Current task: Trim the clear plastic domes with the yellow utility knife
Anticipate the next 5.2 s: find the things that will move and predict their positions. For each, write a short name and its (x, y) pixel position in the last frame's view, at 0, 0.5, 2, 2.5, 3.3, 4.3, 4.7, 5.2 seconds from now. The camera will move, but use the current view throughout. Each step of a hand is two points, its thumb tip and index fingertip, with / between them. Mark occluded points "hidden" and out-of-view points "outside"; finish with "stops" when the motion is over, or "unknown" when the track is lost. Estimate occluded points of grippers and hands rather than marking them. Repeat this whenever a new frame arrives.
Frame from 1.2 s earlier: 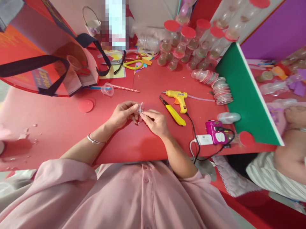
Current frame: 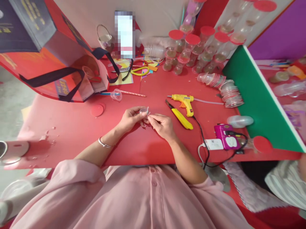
left hand: (147, 113)/(148, 112) (149, 115)/(148, 111) (144, 112)/(143, 105) stops
right hand: (149, 117)/(145, 121) (150, 117)/(147, 119) (153, 114)/(151, 118) (151, 119)/(148, 119) (154, 116)/(153, 118) (150, 117)/(148, 116) (149, 117)/(145, 120) (151, 118)/(150, 123)

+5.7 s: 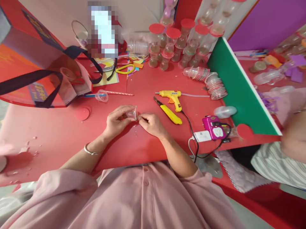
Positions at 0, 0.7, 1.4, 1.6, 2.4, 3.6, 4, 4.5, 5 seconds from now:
left hand: (136, 119)/(133, 109) (127, 110)/(129, 103) (131, 110)/(133, 105) (131, 109)/(134, 109) (132, 107)/(135, 114) (133, 106)/(135, 115) (136, 109)/(136, 112) stops
right hand: (138, 118)/(140, 126) (139, 114)/(143, 122) (136, 119)/(131, 119) (136, 119)/(131, 119) (136, 120)/(131, 118) (136, 119)/(131, 119) (135, 117)/(134, 119) stops

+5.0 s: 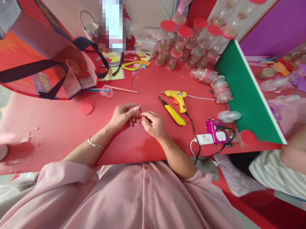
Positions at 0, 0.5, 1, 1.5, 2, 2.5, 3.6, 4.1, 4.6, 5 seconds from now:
right hand: (143, 116)/(138, 116) (138, 117)/(137, 115) (140, 115)/(137, 119) (142, 112)/(140, 115) (145, 112)/(141, 114) (141, 112)/(137, 116) (143, 114)/(140, 116) (143, 115)/(142, 119) (146, 114)/(145, 121) (147, 114)/(143, 113)

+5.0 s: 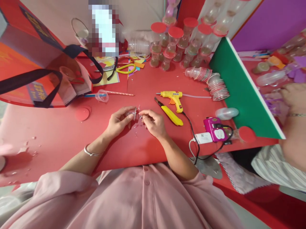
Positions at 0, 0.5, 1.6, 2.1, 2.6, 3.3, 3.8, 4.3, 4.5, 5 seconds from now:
left hand: (134, 116)/(135, 108) (137, 119)/(137, 109) (137, 119)/(135, 107) (137, 121)/(136, 109) (137, 119)/(136, 107) (138, 118)/(135, 107) (135, 119)/(129, 108) (137, 120)/(135, 107) (139, 123)/(136, 109) (139, 124)/(136, 113)
right hand: (143, 116)/(139, 115) (139, 116)/(137, 117) (141, 113)/(140, 117) (139, 115)/(136, 116) (139, 116)/(135, 121) (139, 118)/(137, 120) (137, 113)/(137, 121) (140, 115)/(136, 116) (141, 115)/(138, 117) (142, 115)/(140, 116)

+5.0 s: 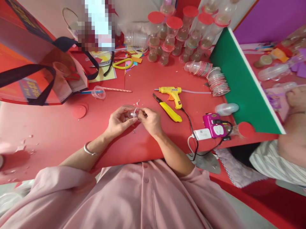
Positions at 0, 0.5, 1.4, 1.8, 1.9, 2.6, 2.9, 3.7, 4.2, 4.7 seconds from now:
left hand: (137, 121)/(134, 110) (134, 118)/(130, 108) (131, 116)/(129, 106) (130, 114)/(128, 106) (130, 114)/(128, 105) (129, 112)/(130, 106) (129, 111)/(132, 108) (128, 108)/(132, 108) stops
right hand: (140, 112)/(137, 113) (142, 112)/(138, 107) (137, 108)/(136, 110) (139, 106)/(137, 107) (139, 106)/(137, 106) (137, 109)/(134, 111) (137, 111)/(136, 113) (138, 110)/(136, 112) (140, 109)/(137, 110) (138, 111)/(134, 105)

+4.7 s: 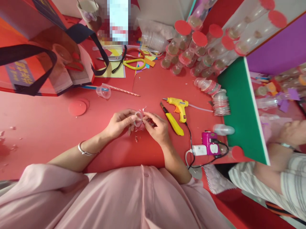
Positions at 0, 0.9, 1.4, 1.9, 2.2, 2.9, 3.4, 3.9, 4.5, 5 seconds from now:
clear plastic dome: (138, 118) (138, 120) (138, 120) (138, 121) (138, 122) (138, 122) (140, 123) (141, 125) (139, 122) (140, 122)
left hand: (136, 116)/(139, 115) (141, 126)/(140, 116) (137, 119)/(139, 115) (137, 120)/(141, 116) (137, 121)/(140, 117) (140, 125)/(141, 116) (142, 130)/(144, 117) (142, 131)/(147, 121) (141, 131)/(142, 117) (141, 127)/(142, 117)
right hand: (145, 120)/(143, 114) (145, 117)/(145, 110) (150, 116)/(146, 112) (146, 118)/(146, 109) (145, 118)/(145, 108) (146, 117)/(146, 109) (148, 118)/(144, 123) (148, 124)/(149, 128) (150, 121)/(145, 124) (148, 119)/(143, 117)

